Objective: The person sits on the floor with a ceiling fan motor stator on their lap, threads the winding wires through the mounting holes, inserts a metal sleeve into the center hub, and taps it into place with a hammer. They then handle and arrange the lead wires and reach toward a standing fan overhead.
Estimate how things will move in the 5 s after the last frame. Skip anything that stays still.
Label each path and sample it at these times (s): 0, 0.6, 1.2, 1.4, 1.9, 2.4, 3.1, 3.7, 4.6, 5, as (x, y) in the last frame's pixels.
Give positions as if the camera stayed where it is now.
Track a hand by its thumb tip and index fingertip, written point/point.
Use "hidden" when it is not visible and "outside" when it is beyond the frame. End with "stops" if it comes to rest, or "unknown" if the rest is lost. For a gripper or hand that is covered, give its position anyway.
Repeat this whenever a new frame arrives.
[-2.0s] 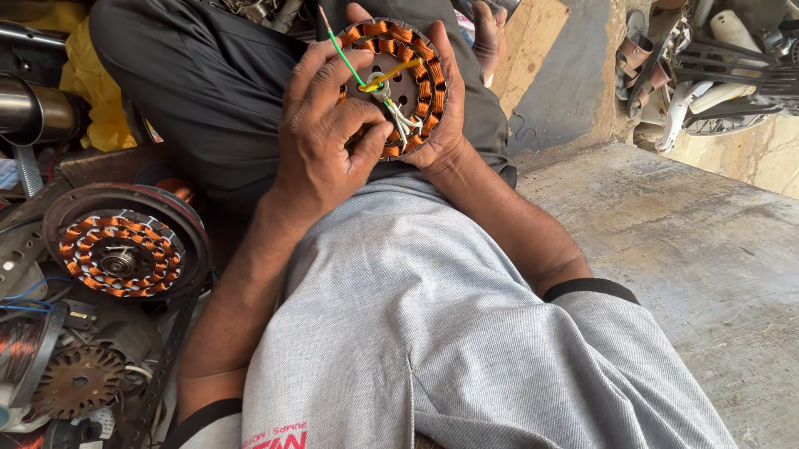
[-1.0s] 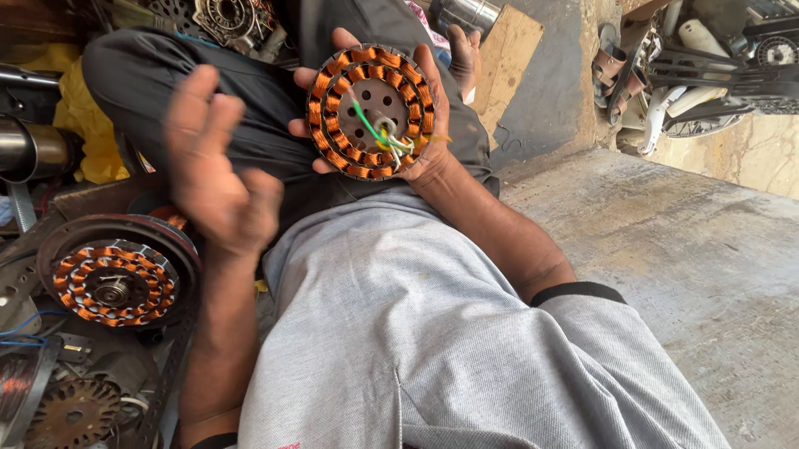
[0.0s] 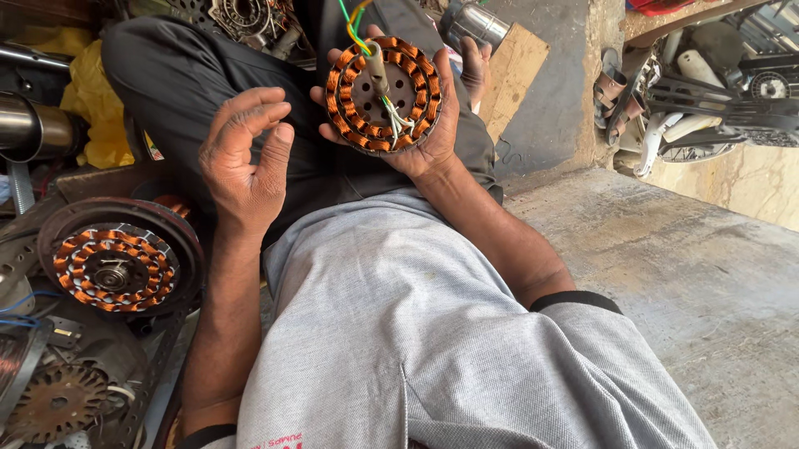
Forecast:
copper-wound fan stator with lead wires: (383, 96) (393, 77) (403, 73) (409, 73) (405, 85) (401, 93) (264, 76) (263, 122) (248, 126) (243, 139)
left hand: (293, 122)/(286, 106) (266, 96)/(255, 83) (275, 93)/(265, 90) (276, 91)/(266, 92) (313, 96)/(298, 77) (409, 103)/(393, 71) (255, 73)/(233, 55) (248, 117)/(230, 102) (243, 119)/(227, 101) (241, 133)/(227, 111)
right hand: (449, 48)/(369, 25) (447, 36)/(367, 19) (459, 31)/(377, 12) (462, 32)/(380, 9) (454, 32)/(371, 13) (449, 38)/(367, 23) outside outside outside outside

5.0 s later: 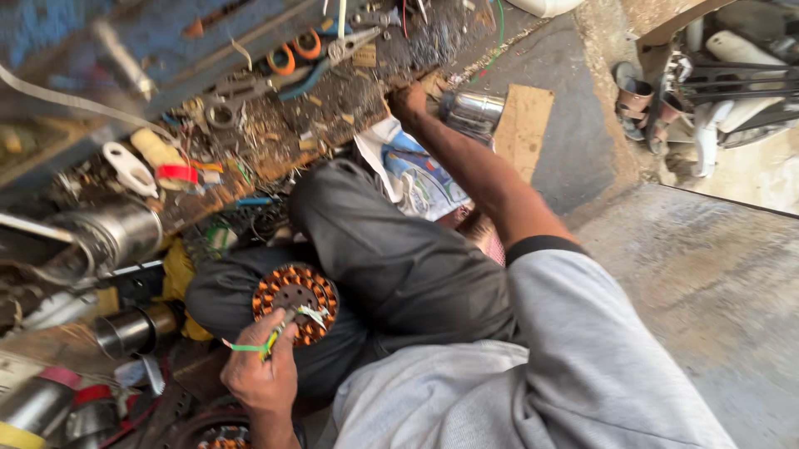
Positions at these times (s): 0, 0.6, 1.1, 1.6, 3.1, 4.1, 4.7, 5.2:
copper-wound fan stator with lead wires: (295, 303) (292, 304) (271, 162) (261, 114) (263, 130) stops
shiny steel jar: (473, 115) (473, 115) (473, 115) (473, 115) (473, 115) (468, 136) (484, 87) (484, 87)
white and blue printed plastic bag: (412, 172) (412, 172) (412, 172) (412, 172) (412, 172) (412, 172) (417, 176) (428, 215)
black test lead wire: hidden hidden hidden hidden hidden hidden (563, 269) outside
left hand: (291, 324)/(276, 314) (285, 324)/(271, 312) (263, 170)/(244, 163) (267, 102)/(238, 85) (396, 208)/(372, 186) (406, 193)/(389, 181) (446, 165)/(449, 161) (366, 147)/(366, 159)
right hand: (379, 86)/(384, 87) (386, 91)/(399, 85) (422, 132)/(434, 105) (543, 215)/(546, 192) (507, 33)/(506, 43) (529, 58)/(504, 71) outside unknown

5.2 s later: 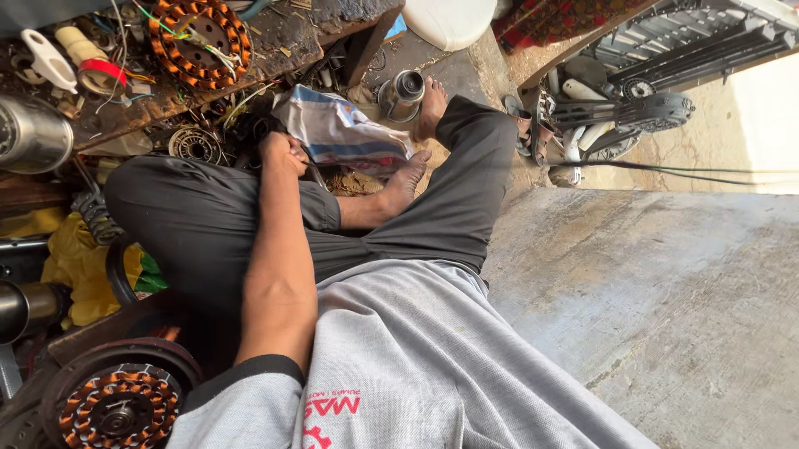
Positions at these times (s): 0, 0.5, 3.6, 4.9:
black test lead wire: (649, 168) (587, 197) (231, 225) hidden
left hand: (295, 119)/(295, 126) (308, 133)/(318, 135) unknown

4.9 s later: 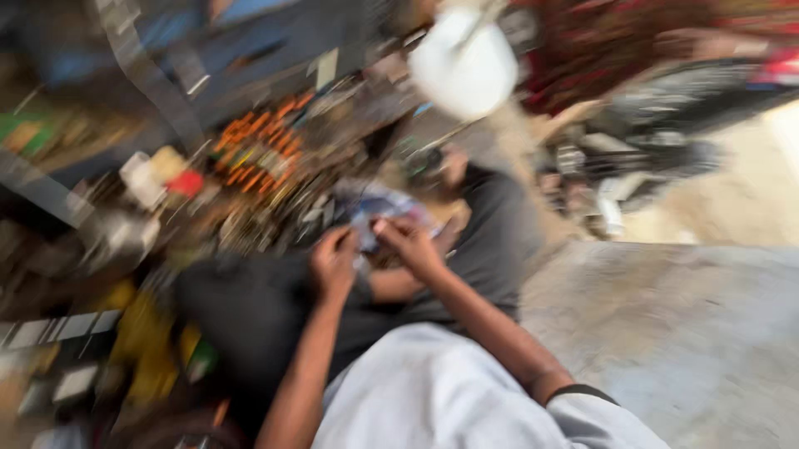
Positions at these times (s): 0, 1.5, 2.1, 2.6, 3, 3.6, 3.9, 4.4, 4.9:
black test lead wire: hidden (217, 184) (215, 187) (213, 195) (213, 194) (212, 192) (229, 194) (259, 198) (258, 198)
black test lead wire: hidden (321, 166) (329, 171) (303, 192) (310, 177) (319, 176) (321, 174) (327, 177) (330, 177)
left hand: (352, 231)/(350, 226) (209, 206)/(210, 203) (209, 206)/(209, 204) (211, 207)/(209, 202) (209, 206)/(209, 203) (207, 206)/(207, 203) (210, 215)/(209, 212) (251, 221)/(247, 216) (250, 217)/(247, 213)
right hand: (377, 222)/(370, 216) (346, 195)/(346, 197) (350, 196)/(350, 198) (320, 204)/(320, 206) (329, 194)/(329, 197) (340, 197)/(341, 197) (342, 195)/(343, 196) stops

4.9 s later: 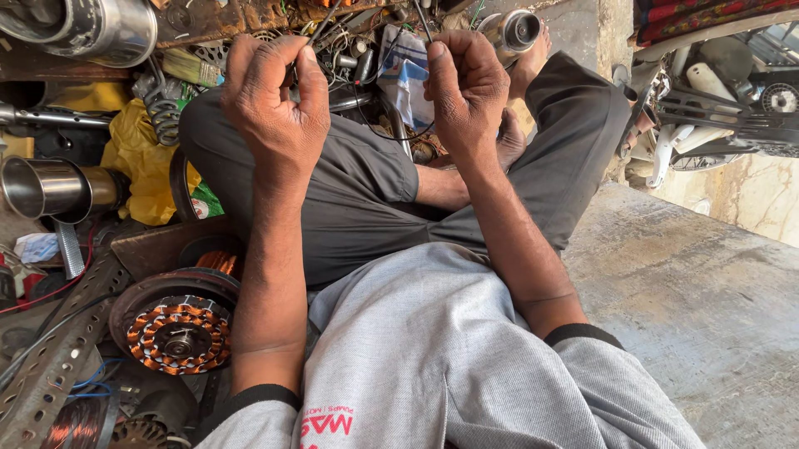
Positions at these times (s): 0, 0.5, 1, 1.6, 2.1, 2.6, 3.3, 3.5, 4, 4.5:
black test lead wire: (322, 24) (319, 20) (325, 24) (284, 8) (279, 18) (245, 9) (264, 14) (271, 12) (282, 7) (294, 6)
black test lead wire: (423, 22) (416, 21) (419, 22) (362, 27) (367, 37) (374, 48) (389, 46) (413, 43) (365, 41) (366, 45)
left hand: (305, 50)/(303, 43) (299, 50)/(301, 44) (301, 55)/(301, 46) (271, 37)/(268, 36) (266, 46)/(267, 42) (231, 46)/(232, 42) (249, 49)/(253, 43) (255, 48)/(259, 43) (265, 45)/(265, 38) (280, 42)/(278, 39)
right hand: (437, 49)/(432, 52) (431, 52)/(426, 50) (432, 50)/(427, 47) (382, 59)/(380, 63) (383, 67)/(383, 70) (393, 79)/(391, 74) (403, 64)/(401, 67) (420, 66)/(418, 66) (390, 72)/(391, 75) (392, 77)/(394, 77)

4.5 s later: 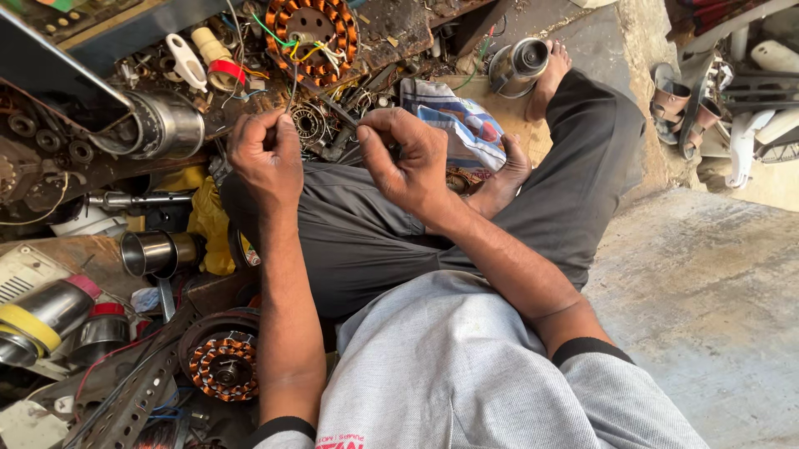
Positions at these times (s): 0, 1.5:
left hand: (286, 117)/(284, 115) (358, 142)/(356, 154)
right hand: (364, 129)/(366, 129) (377, 171)/(382, 129)

